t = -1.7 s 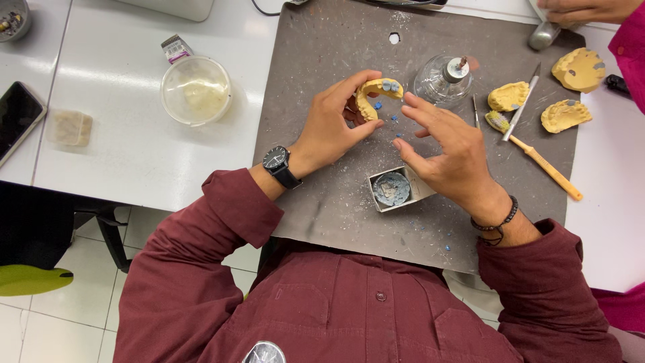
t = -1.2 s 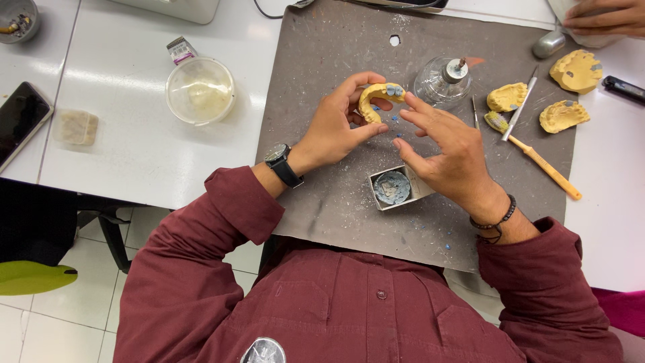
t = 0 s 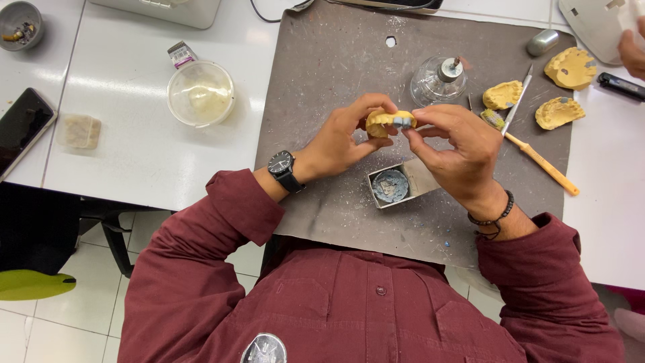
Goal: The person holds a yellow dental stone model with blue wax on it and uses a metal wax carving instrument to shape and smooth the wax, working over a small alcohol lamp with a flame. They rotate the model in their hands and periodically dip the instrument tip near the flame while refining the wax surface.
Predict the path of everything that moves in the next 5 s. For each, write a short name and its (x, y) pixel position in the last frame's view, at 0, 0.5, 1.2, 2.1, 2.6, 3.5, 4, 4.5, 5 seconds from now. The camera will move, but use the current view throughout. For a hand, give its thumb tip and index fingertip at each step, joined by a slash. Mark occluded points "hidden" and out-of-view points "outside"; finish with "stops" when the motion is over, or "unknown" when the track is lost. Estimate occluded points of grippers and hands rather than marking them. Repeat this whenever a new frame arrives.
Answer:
yellow dental arch model with blue wax teeth: (389, 121) (386, 124) (371, 99) (354, 96) (362, 99) (384, 133) (385, 129) (407, 117) (414, 127)
silver wax carving knife: (517, 101) (517, 101) (517, 101) (515, 102) (529, 94) (522, 95) stops
small blue wax tooth crown: (406, 122) (401, 130) (417, 127) (418, 138) (418, 138) (403, 127) (403, 125) (408, 103) (406, 127)
left hand: (390, 146)/(393, 107) (383, 138)/(387, 113) (367, 105)/(375, 84) (352, 100)/(368, 77) (365, 105)/(380, 87) (386, 141)/(405, 119) (392, 145)/(405, 114) (399, 145)/(396, 95) (393, 140)/(406, 118)
right hand: (408, 129)/(417, 109) (405, 132)/(413, 126) (417, 134)/(417, 122) (504, 125)/(527, 117) (503, 106)/(521, 88) (400, 134)/(411, 114) (401, 136)/(405, 119) (401, 140)/(412, 125) (427, 137)/(423, 122)

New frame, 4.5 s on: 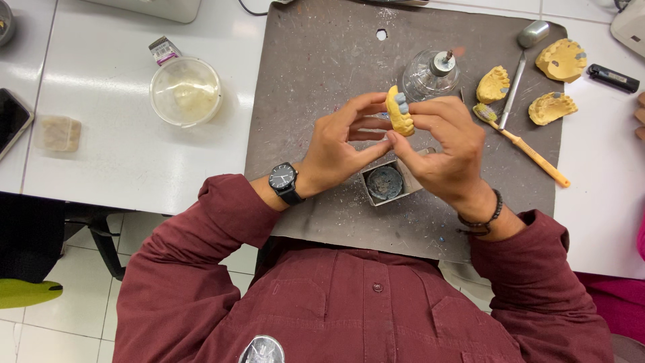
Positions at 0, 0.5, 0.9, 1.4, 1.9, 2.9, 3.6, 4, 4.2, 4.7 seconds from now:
yellow dental arch model with blue wax teeth: (399, 112) (406, 122) (407, 126) (408, 126) (397, 114) (405, 117) (399, 120) stops
silver wax carving knife: (514, 89) (514, 89) (514, 89) (514, 89) (509, 101) (516, 141) (485, 168) (481, 170) (476, 170) (472, 173)
small blue wax tooth crown: (400, 98) (398, 123) (398, 126) (396, 128) (384, 119) hidden hidden hidden hidden hidden
left hand: (391, 141)/(387, 89) (386, 136)/(398, 113) (386, 141)/(400, 115) (387, 142)/(404, 120) (383, 134)/(389, 112) (389, 145)/(393, 125) stops
right hand: (393, 136)/(405, 120) (420, 131)/(415, 117) (421, 135)/(416, 119) (418, 134)/(415, 121) (507, 65)/(519, 53) (480, 129)/(476, 111) (421, 145)/(433, 135) (417, 147)/(427, 138) (415, 149)/(425, 142) (411, 150)/(421, 141)

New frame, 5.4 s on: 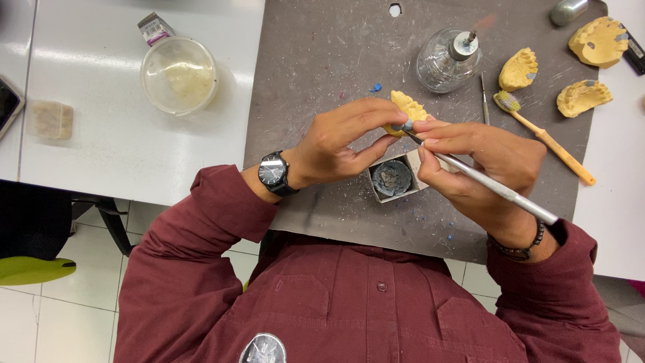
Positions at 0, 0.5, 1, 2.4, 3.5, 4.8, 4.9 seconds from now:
yellow dental arch model with blue wax teeth: (407, 111) (407, 113) (407, 117) (408, 117) (404, 140) (417, 115) (423, 115)
silver wax carving knife: (483, 178) (487, 180) (489, 182) (489, 186) (541, 161) (469, 161) (472, 155)
left hand: (390, 139)/(402, 116) (390, 142)/(402, 118) (391, 144)/(401, 118) (391, 146)/(401, 122) (388, 150)/(400, 120) (393, 147)/(403, 134) (394, 148)/(404, 135)
right hand: (419, 145)/(430, 138) (422, 148)/(435, 142) (420, 146)/(433, 138) (416, 152)/(434, 145) (554, 129)/(475, 140) (411, 145)/(429, 119) (413, 144)/(432, 122)

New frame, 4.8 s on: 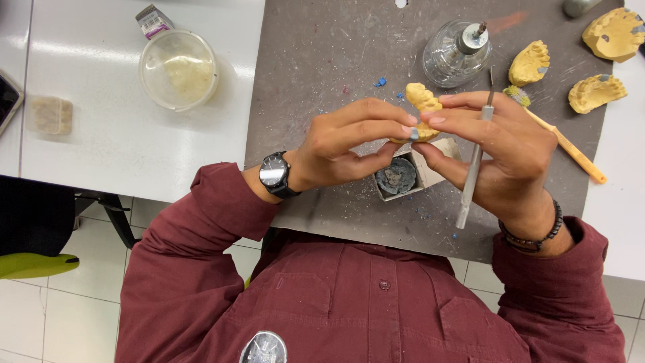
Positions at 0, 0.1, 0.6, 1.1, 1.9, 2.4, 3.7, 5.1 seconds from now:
yellow dental arch model with blue wax teeth: (422, 111) (428, 111) (429, 103) (420, 111) (424, 120) (417, 124) (399, 117) (408, 128)
silver wax carving knife: (477, 159) (480, 153) (478, 150) (474, 153) (495, 144) (480, 147) (483, 133) (511, 170)
small blue wax tooth crown: hidden hidden hidden (401, 127) (405, 138) (406, 145) (421, 117) (421, 112)
left hand: (398, 144)/(408, 130) (398, 145)/(409, 132) (399, 145)/(407, 122) (398, 140)/(407, 115) (394, 134)/(404, 130) (392, 139)/(398, 98) (394, 131)/(377, 108) (411, 162)/(412, 92)
right hand: (416, 142)/(436, 115) (419, 141)/(438, 119) (419, 133)/(442, 115) (416, 139)/(437, 118) (430, 132)/(451, 111) (427, 137)/(437, 114) (432, 121)/(447, 87) (444, 142)/(462, 130)

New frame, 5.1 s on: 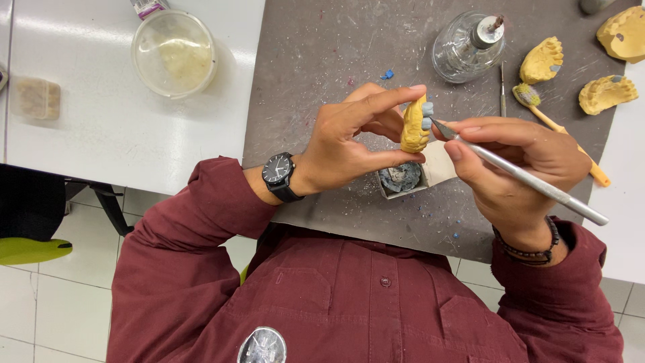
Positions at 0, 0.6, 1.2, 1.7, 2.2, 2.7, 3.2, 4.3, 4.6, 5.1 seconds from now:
silver wax carving knife: (518, 171) (514, 179) (507, 183) stops
right hand: (451, 140)/(469, 128) (443, 146)/(463, 141) (441, 147)/(460, 142) (440, 147)/(456, 143) (437, 147)/(456, 144) stops

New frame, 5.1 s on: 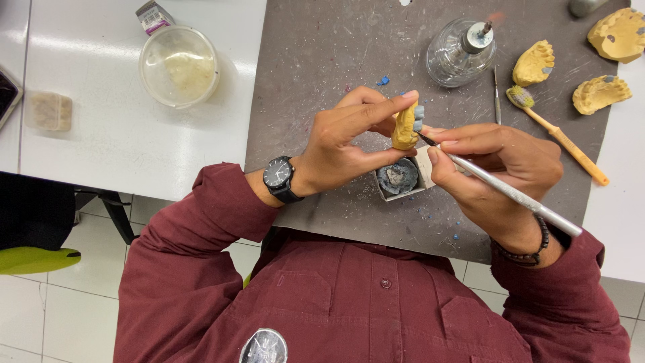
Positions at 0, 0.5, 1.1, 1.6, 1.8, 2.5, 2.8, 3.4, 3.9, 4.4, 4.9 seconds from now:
silver wax carving knife: (499, 185) (500, 185) (500, 185) (499, 188) (502, 186) (507, 182) (519, 181) (490, 190) (492, 190) (495, 192) (564, 179)
right hand: (432, 146)/(448, 147) (431, 147)/(447, 146) (432, 146)/(448, 142) (427, 149)/(446, 145) (435, 150)/(451, 147) (439, 144)/(458, 139) (453, 139)/(468, 131) (424, 152)/(439, 144) (424, 154)/(440, 144) (424, 156)/(438, 147) (528, 145)/(477, 122)

